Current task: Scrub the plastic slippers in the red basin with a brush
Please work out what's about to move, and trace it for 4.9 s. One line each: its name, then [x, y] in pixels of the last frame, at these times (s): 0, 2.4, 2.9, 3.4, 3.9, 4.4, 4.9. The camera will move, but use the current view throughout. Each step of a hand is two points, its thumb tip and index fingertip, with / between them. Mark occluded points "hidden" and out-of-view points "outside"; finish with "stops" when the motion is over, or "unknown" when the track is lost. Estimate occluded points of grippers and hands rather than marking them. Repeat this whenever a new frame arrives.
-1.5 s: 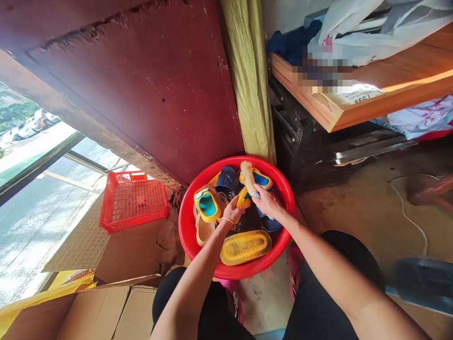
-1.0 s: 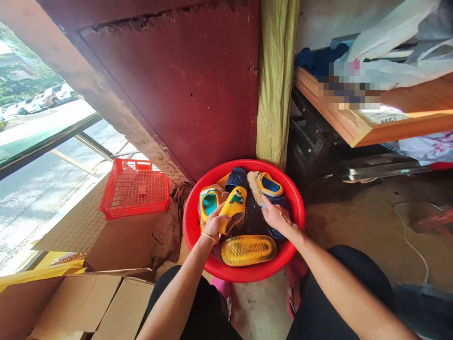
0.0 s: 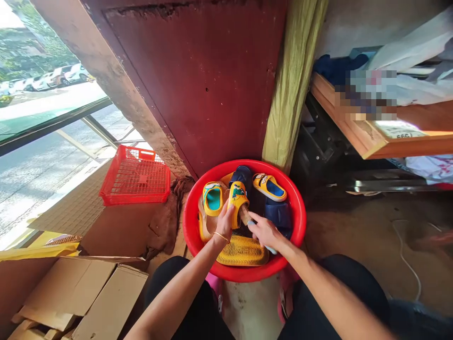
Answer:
scrub brush with light blue handle: [249, 221] hidden [252, 250] [253, 249] [252, 246] [254, 230] [265, 235]
yellow slipper with green dinosaur: [238, 201] [240, 213] [241, 212] [241, 212] [241, 213] [241, 212] [245, 217]
left hand: [235, 204]/[234, 198] [232, 214]/[235, 214] unknown

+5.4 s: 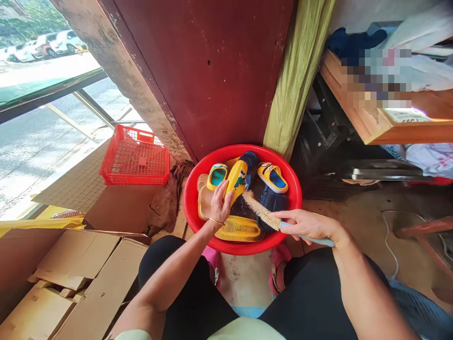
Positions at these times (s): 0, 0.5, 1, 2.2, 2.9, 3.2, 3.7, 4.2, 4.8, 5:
scrub brush with light blue handle: [273, 219] [248, 193] [242, 207] [240, 209] [244, 206] [247, 203] [254, 196] [261, 179] [246, 179] [249, 181]
yellow slipper with green dinosaur: [236, 179] [226, 179] [229, 175] [203, 179] [210, 182] [214, 174] stops
yellow two-strap sandal with blue insole: [237, 230] [237, 230] [237, 230] [237, 230] [237, 230] [237, 230] [249, 226] [242, 217] [227, 189] [227, 192]
left hand: [232, 191]/[229, 181] [216, 182]/[222, 180] [223, 182]/[227, 178] [195, 176]/[189, 171] [224, 196]/[217, 183] [226, 205]/[227, 188] [242, 238]/[248, 214] [232, 231]/[240, 212] [218, 182]/[232, 188] [219, 185]/[233, 190]
right hand: [283, 231]/[271, 215] [250, 203]/[248, 190] [243, 212]/[238, 199] [249, 230]/[246, 201] [250, 228]/[245, 204] [251, 221]/[245, 203] [258, 210]/[254, 197] [260, 192]/[263, 180] [252, 201]/[252, 186] [260, 198]/[255, 187]

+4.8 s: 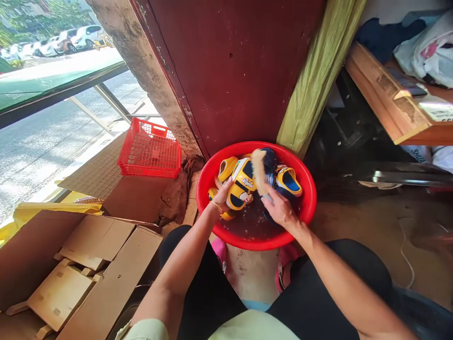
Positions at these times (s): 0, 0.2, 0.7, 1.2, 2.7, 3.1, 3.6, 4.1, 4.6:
scrub brush with light blue handle: [260, 176] [262, 178] [264, 174] [276, 166] [246, 204] [286, 175] [301, 170] [282, 163] [247, 176]
yellow two-strap sandal with blue insole: [241, 184] [241, 187] [248, 190] [252, 189] hidden [219, 192] [217, 199] [214, 196] [214, 196]
navy blue slide slipper: [277, 203] [277, 203] [277, 203] [277, 203] [277, 203] [277, 203] [271, 200] [237, 168] [237, 168]
left hand: [232, 178]/[245, 184] [233, 180]/[246, 186] [247, 192]/[248, 189] [246, 189]/[250, 188] unknown
right hand: [265, 198]/[266, 183] [273, 196]/[268, 184] [275, 195]/[268, 182] [269, 189]/[281, 171] [250, 211]/[239, 200] [280, 198]/[284, 182] [288, 183]/[292, 177] [276, 179]/[278, 177] [267, 190]/[256, 178]

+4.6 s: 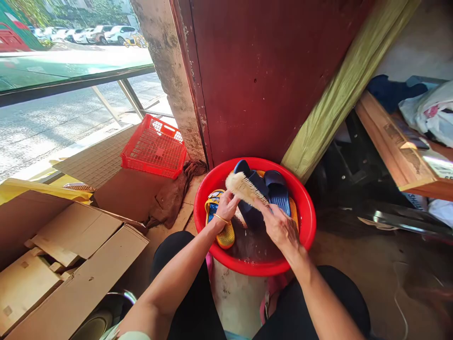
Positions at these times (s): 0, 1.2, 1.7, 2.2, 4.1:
scrub brush with light blue handle: [251, 194] [255, 212] [258, 209] [264, 218] [292, 206]
navy blue slide slipper: [250, 189] [250, 195] hidden hidden [238, 190]
left hand: [244, 193]/[244, 188] [248, 199]/[252, 198] unknown
right hand: [270, 212]/[260, 197] [249, 215]/[245, 206] [254, 216]/[249, 209] [272, 238]/[266, 216] [282, 215]/[285, 212]

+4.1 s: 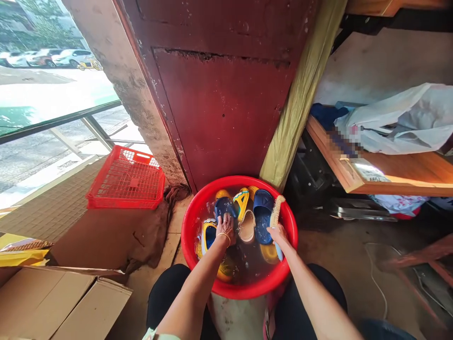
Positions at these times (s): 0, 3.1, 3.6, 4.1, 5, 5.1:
scrub brush with light blue handle: [276, 217] hidden [244, 247] [239, 236] [277, 229] [275, 228]
navy blue slide slipper: [225, 212] [215, 213] stops
navy blue slide slipper: [263, 215] [238, 205] [237, 206] [231, 200] [214, 212] [213, 212]
left hand: [237, 236]/[233, 220] [236, 220]/[235, 215] [232, 219]/[234, 215] [230, 218]/[236, 217] [226, 223]/[220, 214] [229, 225]/[221, 215]

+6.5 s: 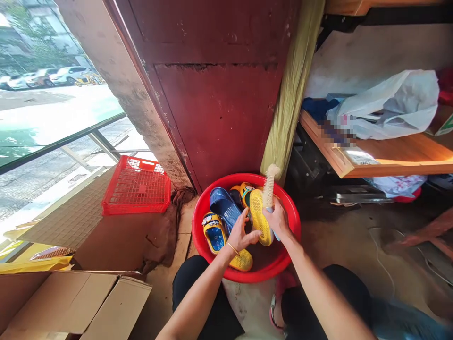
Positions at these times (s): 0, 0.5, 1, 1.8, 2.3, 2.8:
scrub brush with light blue handle: [270, 191] [251, 204] [258, 204] [254, 234] [285, 212] [283, 206]
yellow two-strap sandal with blue insole: [260, 217] [244, 208] [244, 212] [246, 215] [225, 201] [244, 213]
left hand: [259, 231]/[247, 208] [252, 224]/[249, 211] [250, 222]/[245, 210] [239, 211]/[244, 212] [219, 199]/[224, 201] [239, 206]/[241, 211]
right hand: [263, 210]/[265, 200] [265, 225]/[255, 212] [258, 221]/[254, 206] [254, 241]/[248, 230] [279, 222]/[280, 221] [269, 210]/[270, 212]

